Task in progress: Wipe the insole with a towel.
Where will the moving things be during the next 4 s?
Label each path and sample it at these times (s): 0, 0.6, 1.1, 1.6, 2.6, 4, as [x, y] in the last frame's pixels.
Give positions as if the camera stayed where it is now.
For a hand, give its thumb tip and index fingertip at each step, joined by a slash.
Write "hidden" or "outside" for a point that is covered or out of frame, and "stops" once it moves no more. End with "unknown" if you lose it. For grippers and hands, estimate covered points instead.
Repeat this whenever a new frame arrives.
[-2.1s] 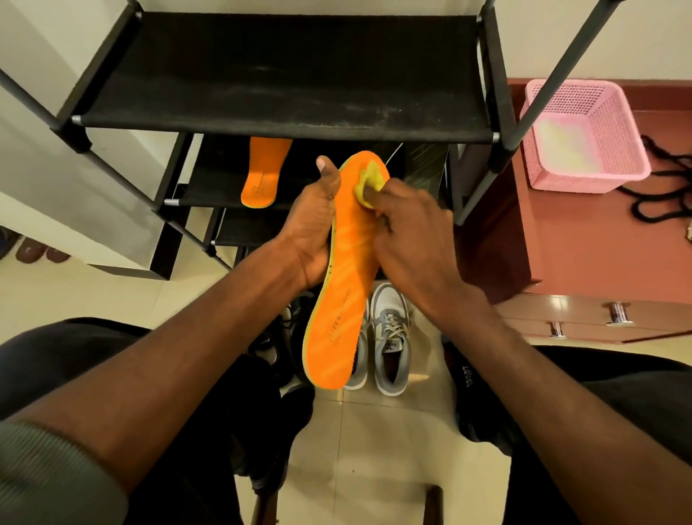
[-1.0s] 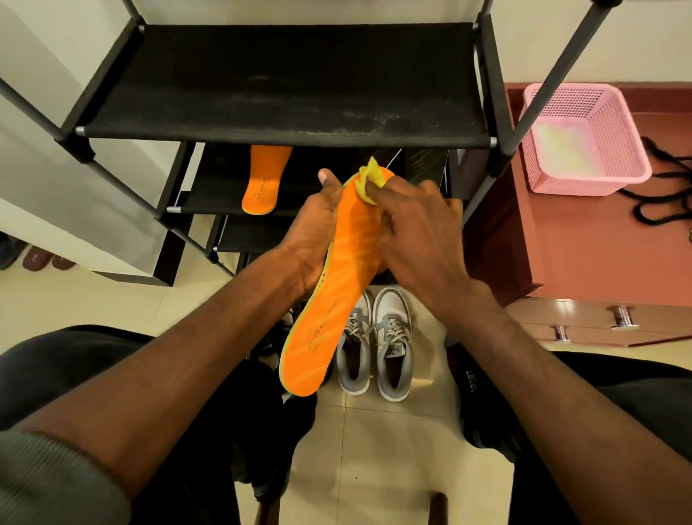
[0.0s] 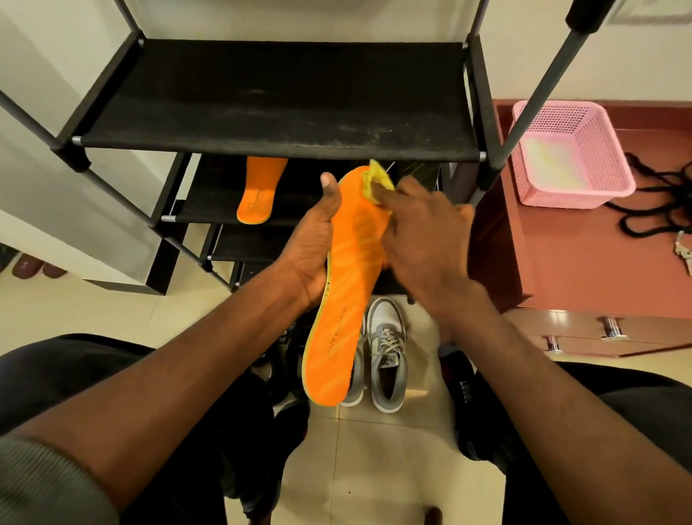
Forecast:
orange insole: [346, 286] [339, 285] [331, 287] [331, 290] [340, 275] [347, 303]
small yellow towel: [376, 181] [385, 188] [347, 204] [376, 190] [417, 218] [388, 211]
left hand: [337, 175]/[369, 209] [330, 179]/[373, 203] [315, 174]/[375, 204] [344, 163]/[373, 202] [347, 172]/[363, 186] [370, 214]/[377, 217]
right hand: [400, 212]/[380, 182] [394, 220]/[387, 185] [359, 246]/[343, 207] [388, 224]/[371, 187] [424, 205]/[409, 191] [400, 209]/[402, 193]

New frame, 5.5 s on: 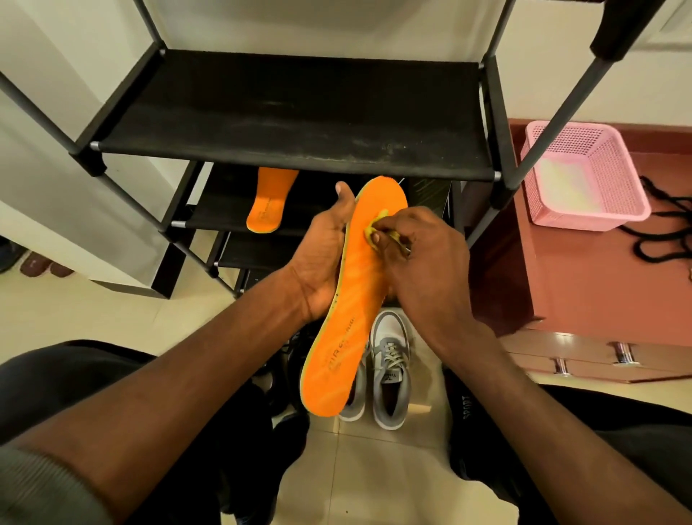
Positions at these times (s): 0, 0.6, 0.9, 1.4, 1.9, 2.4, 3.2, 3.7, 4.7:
orange insole: [355, 297] [362, 301] [364, 301] [401, 312] [381, 309] [360, 301] [365, 292] [366, 297] [382, 301]
small yellow towel: [379, 228] [362, 255] [364, 259] [420, 240] [416, 238] [417, 217] [397, 223] [393, 228] [386, 237]
left hand: [345, 185]/[398, 218] [353, 203]/[410, 247] [352, 199]/[412, 235] [362, 207]/[416, 232] [360, 205]/[405, 231] [350, 193]/[394, 216] [346, 186]/[394, 209] [346, 194]/[393, 219] [349, 203]/[396, 222]
right hand: [375, 231]/[373, 220] [372, 249]/[359, 239] [372, 256]/[358, 249] [434, 242]/[417, 236] [422, 230]/[416, 221] [418, 213]/[417, 194] [404, 225]/[389, 209] [392, 232]/[383, 221] [395, 237]/[381, 230]

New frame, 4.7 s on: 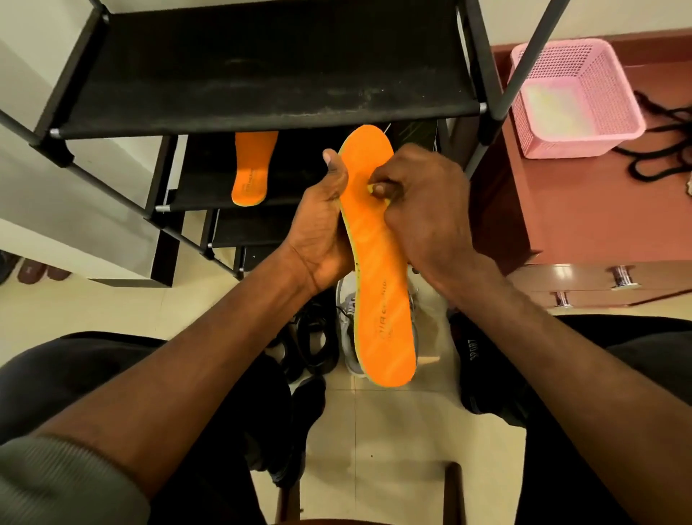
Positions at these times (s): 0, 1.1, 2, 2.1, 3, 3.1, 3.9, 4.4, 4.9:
orange insole: [378, 255] [380, 261] [359, 255] [353, 246] [350, 258] [346, 267] [374, 279] [363, 268] [364, 261]
small yellow towel: [374, 189] [392, 183] [403, 163] [396, 160] [386, 177] [383, 179] [385, 190] [388, 198] [380, 205]
left hand: [331, 158]/[383, 173] [339, 158]/[394, 174] [359, 159]/[381, 177] [363, 162]/[378, 176] [367, 191]/[347, 165] [357, 202]/[330, 138] [372, 181]/[374, 192] [351, 157]/[365, 194] [368, 186]/[362, 197]
right hand: [384, 188]/[369, 183] [394, 183]/[379, 170] [418, 140]/[405, 137] [415, 142]/[400, 137] [414, 166]/[400, 155] [408, 164]/[396, 157] [396, 194]/[383, 168] [398, 158]/[390, 161] [398, 153]/[388, 163]

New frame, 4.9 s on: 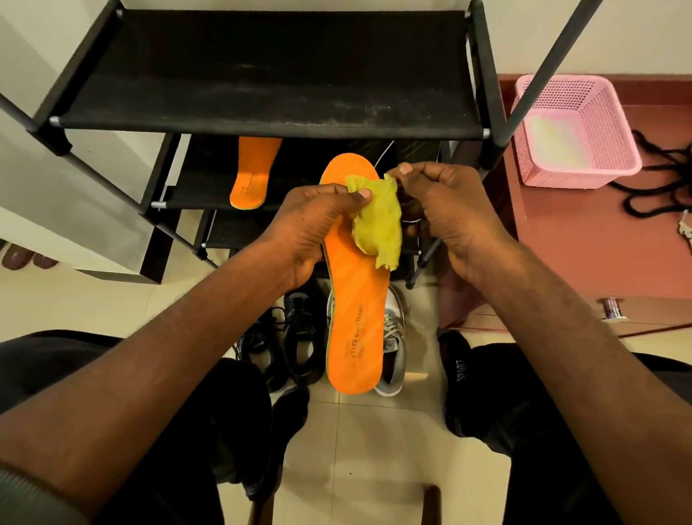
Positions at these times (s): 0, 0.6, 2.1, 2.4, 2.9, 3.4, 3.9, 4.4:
orange insole: [358, 275] [357, 278] [350, 271] [350, 272] [360, 278] [353, 256] [359, 257] [359, 262]
small yellow towel: [377, 220] [369, 219] [380, 236] [377, 232] [377, 236] [384, 214] [375, 210] [369, 224]
left hand: [367, 200]/[360, 210] [351, 197]/[354, 213] [362, 192]/[362, 217] [360, 188]/[366, 208] [358, 209]/[344, 181] [340, 180]/[378, 196] [344, 185]/[390, 202] [345, 192]/[394, 211]
right hand: [400, 169]/[388, 178] [392, 193]/[388, 175] [397, 186]/[394, 194] [391, 192]/[406, 180] [383, 210]/[372, 201] [383, 215]/[384, 188] [383, 219]/[371, 215] [380, 227]/[366, 225]

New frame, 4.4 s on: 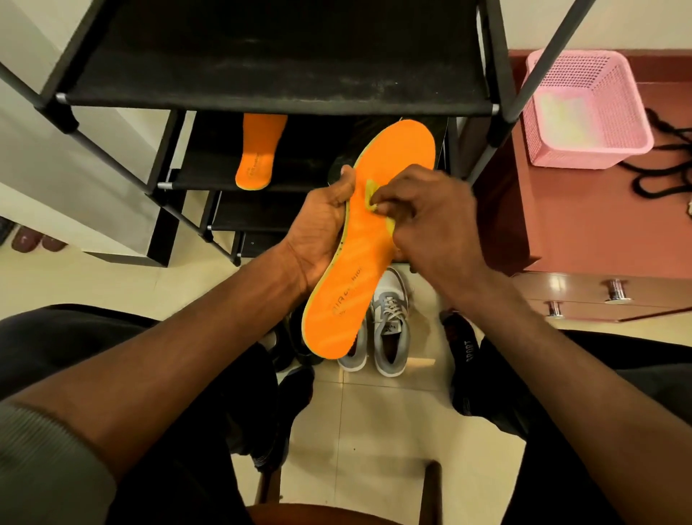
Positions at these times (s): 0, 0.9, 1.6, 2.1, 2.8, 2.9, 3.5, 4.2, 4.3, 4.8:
orange insole: [365, 240] [379, 233] [357, 206] [339, 221] [348, 213] [358, 218] [350, 202] stops
small yellow towel: [375, 201] [395, 185] [415, 143] [402, 162] [423, 165] [405, 182] [383, 171] [373, 192] [370, 196] [366, 212]
left hand: [352, 170]/[400, 189] [369, 163]/[413, 178] [369, 115]/[384, 104] [380, 139]/[376, 142] [365, 139]/[376, 108] [365, 152]/[363, 114] [338, 129]/[376, 142] [334, 126]/[381, 137] [333, 124]/[384, 137] [332, 128]/[384, 148]
right hand: [387, 204]/[373, 203] [406, 181]/[389, 169] [423, 141]/[414, 124] [421, 113]/[401, 128] [429, 132]/[438, 120] [410, 149]/[429, 129] [367, 170]/[381, 156] [386, 175]/[377, 157] [377, 181]/[366, 164] [375, 191]/[361, 179]

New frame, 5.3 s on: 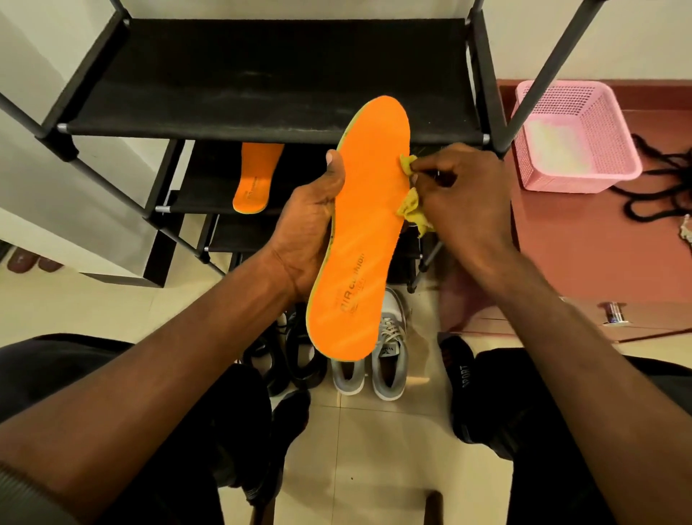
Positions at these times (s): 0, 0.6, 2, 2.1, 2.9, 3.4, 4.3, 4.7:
orange insole: [364, 228] [356, 219] [355, 241] [346, 233] [390, 190] [363, 200] [377, 232] [361, 232]
small yellow towel: [411, 198] [390, 188] [379, 204] [355, 218] [418, 174] [373, 157] [413, 117] [370, 146]
left hand: [336, 157]/[378, 167] [324, 146]/[377, 155] [337, 151]/[397, 176] [334, 145]/[389, 169] [363, 106]/[399, 127] [361, 115]/[401, 131] [367, 143]/[405, 156] [355, 150]/[396, 172]
right hand: [418, 172]/[410, 156] [394, 169]/[391, 158] [382, 173]/[379, 154] [355, 192]/[348, 171] [425, 165]/[414, 141] [380, 183]/[372, 162] [420, 133]/[413, 118] [379, 166]/[366, 155]

